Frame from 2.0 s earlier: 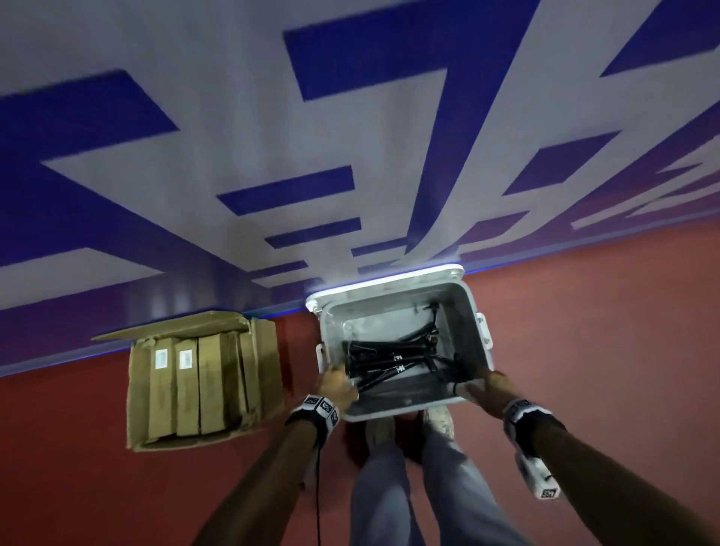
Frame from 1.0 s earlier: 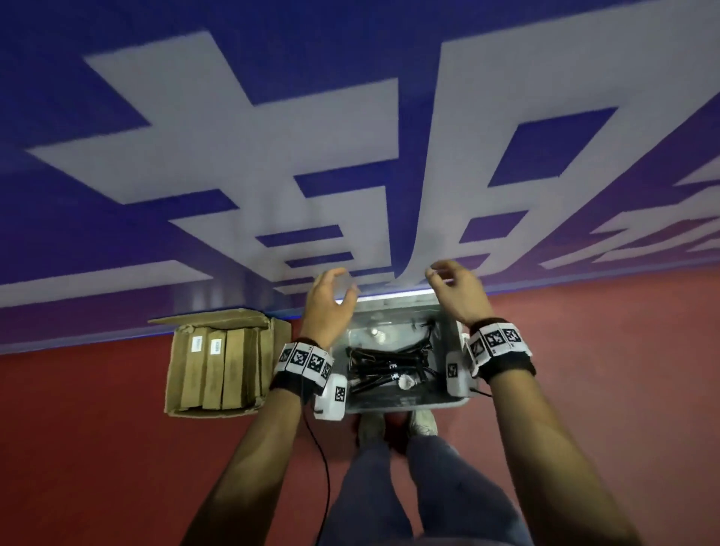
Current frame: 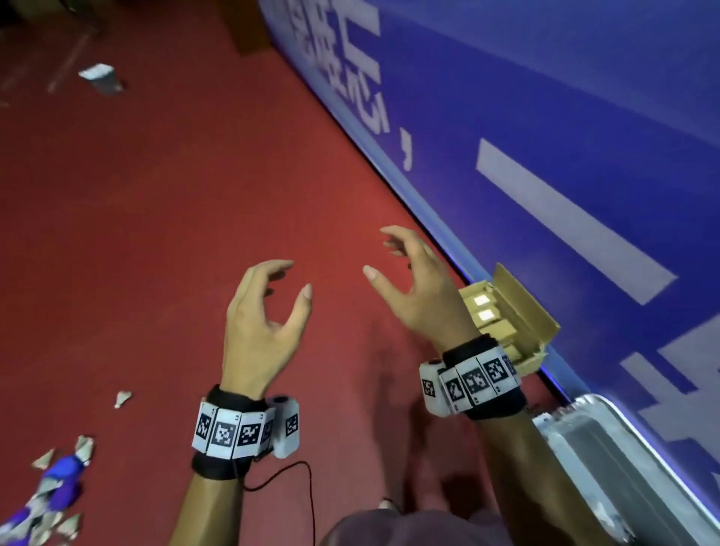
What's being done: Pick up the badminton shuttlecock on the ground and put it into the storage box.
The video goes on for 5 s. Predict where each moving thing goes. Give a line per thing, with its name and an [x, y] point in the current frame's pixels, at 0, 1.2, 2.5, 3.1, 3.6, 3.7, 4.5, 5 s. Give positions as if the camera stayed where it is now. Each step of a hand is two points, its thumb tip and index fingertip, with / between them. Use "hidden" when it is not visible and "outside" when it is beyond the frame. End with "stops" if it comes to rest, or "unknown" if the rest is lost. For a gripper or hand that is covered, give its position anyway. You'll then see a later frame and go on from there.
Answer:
white feather shuttlecock: hidden [71, 524] [71, 524] [71, 524] [71, 520] [73, 512] outside outside
frayed white shuttlecock: [123, 397] [123, 397] [123, 397] [123, 397] [111, 409] [106, 409] outside outside
left hand: [308, 288]/[297, 267] outside outside [42, 515]/[33, 513] [71, 520]/[72, 523] [64, 521]/[65, 522] outside outside
right hand: [371, 271]/[385, 234] outside [10, 390]/[29, 379] [80, 413]/[85, 404] [94, 415]/[102, 411] [91, 415]/[96, 410] outside outside

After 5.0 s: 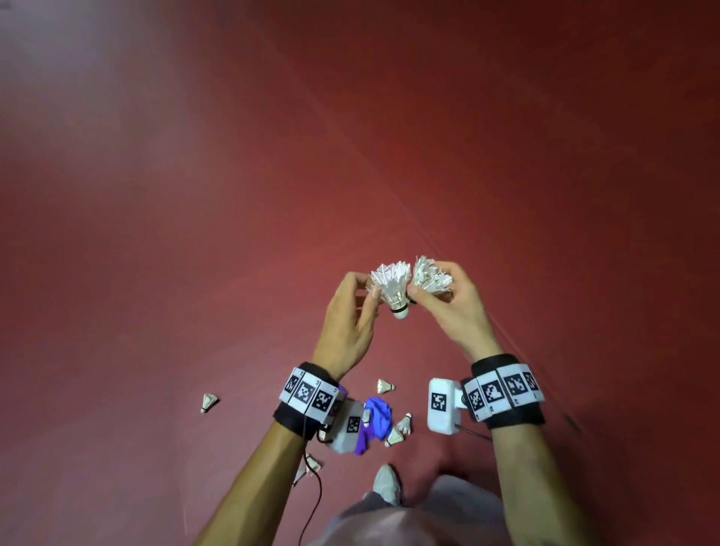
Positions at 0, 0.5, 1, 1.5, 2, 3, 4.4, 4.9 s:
white feather shuttlecock: [393, 287] [326, 287] outside hidden hidden hidden hidden hidden
frayed white shuttlecock: [429, 278] [382, 267] [260, 418] outside hidden hidden hidden hidden
left hand: [377, 287]/[376, 293] [348, 298]/[313, 287] outside unknown
right hand: [409, 287]/[425, 268] [370, 286]/[381, 261] [262, 467]/[254, 421] outside unknown

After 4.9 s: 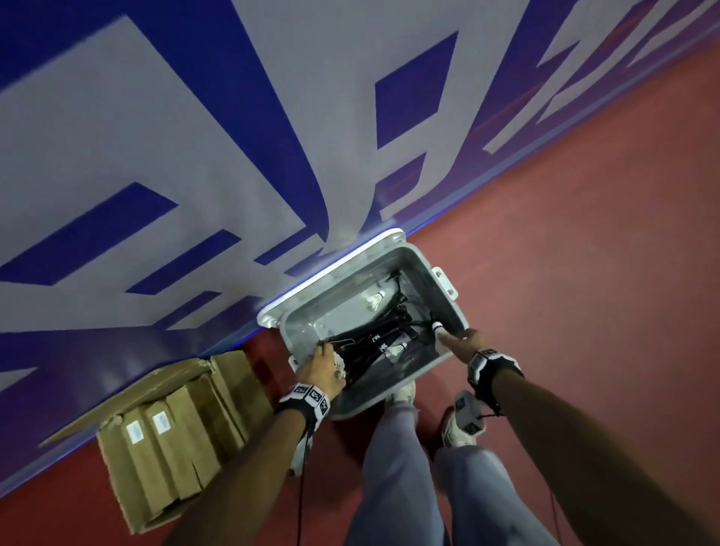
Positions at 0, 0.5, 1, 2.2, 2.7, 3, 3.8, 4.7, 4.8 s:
white feather shuttlecock: [339, 364] [330, 316] hidden hidden hidden hidden hidden hidden hidden
frayed white shuttlecock: [441, 335] [423, 317] [423, 317] hidden hidden hidden hidden hidden hidden
left hand: [342, 378]/[329, 346] [337, 328]/[314, 287] [62, 287]/[6, 189] unknown
right hand: [438, 332]/[449, 346] [422, 290]/[430, 280] [347, 244]/[359, 180] unknown

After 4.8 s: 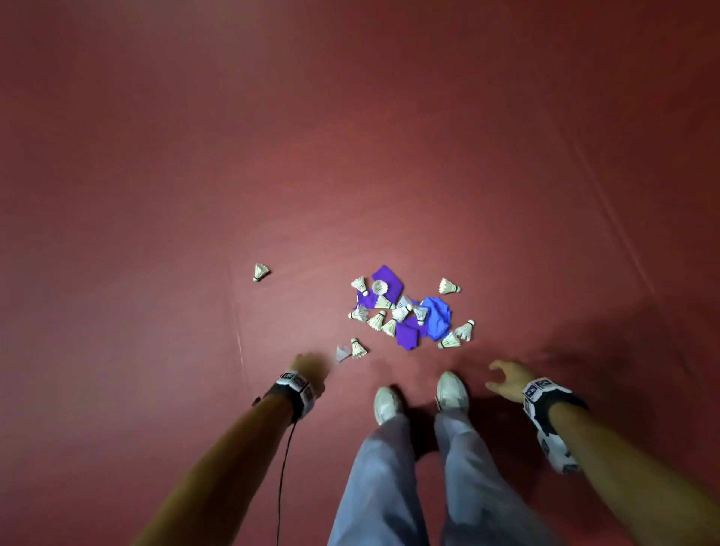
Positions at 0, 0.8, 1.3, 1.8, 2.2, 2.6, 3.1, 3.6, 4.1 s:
pale lavender plastic shuttlecock: [342, 355] [343, 348] [340, 356] [321, 354] [279, 348] outside outside hidden hidden
white feather shuttlecock: [449, 340] [449, 340] [442, 342] [433, 317] [376, 297] [116, 442] outside outside hidden
left hand: [319, 380]/[321, 364] [352, 361]/[352, 350] [349, 368]/[346, 359] [336, 356]/[324, 335] [296, 365]/[250, 325] outside outside unknown
right hand: [483, 385]/[490, 371] [445, 348]/[449, 348] [441, 338]/[447, 344] [427, 318]/[429, 324] [351, 311]/[377, 305] [27, 534]/[51, 489] outside unknown

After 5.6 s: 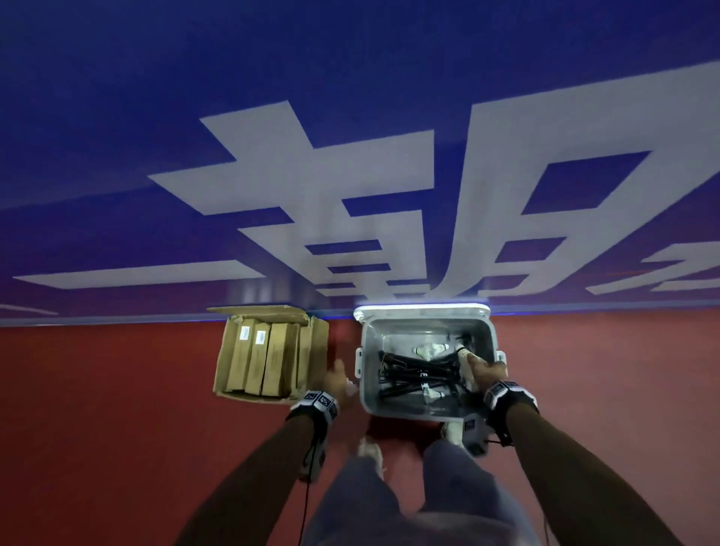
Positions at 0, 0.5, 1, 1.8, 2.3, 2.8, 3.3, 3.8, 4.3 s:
pale lavender plastic shuttlecock: [350, 388] [383, 348] hidden hidden hidden hidden hidden hidden hidden
left hand: [354, 386]/[341, 372] [386, 358]/[372, 325] [371, 304]/[369, 295] [33, 483]/[11, 468] outside unknown

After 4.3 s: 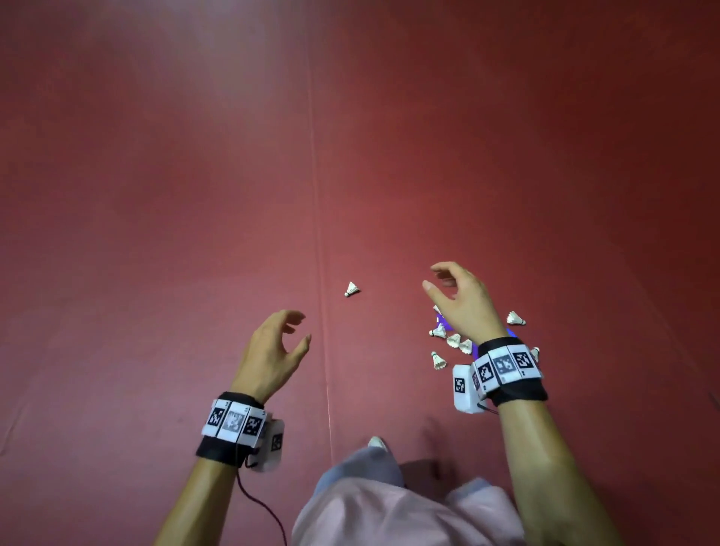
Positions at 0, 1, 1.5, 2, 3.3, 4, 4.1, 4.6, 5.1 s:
white feather shuttlecock: [352, 289] [352, 289] [352, 289] [353, 286] [546, 244] outside outside hidden hidden
white feather shuttlecock: [438, 331] [438, 331] [438, 331] [439, 330] [582, 310] outside outside hidden hidden
left hand: [310, 340]/[304, 323] [342, 227]/[349, 220] [350, 286]/[355, 283] [354, 285]/[354, 285] [528, 240]/[576, 214] outside outside unknown
right hand: [427, 287]/[431, 275] [420, 261]/[425, 264] [419, 317]/[421, 318] [428, 329]/[430, 334] [585, 277]/[617, 306] outside outside unknown

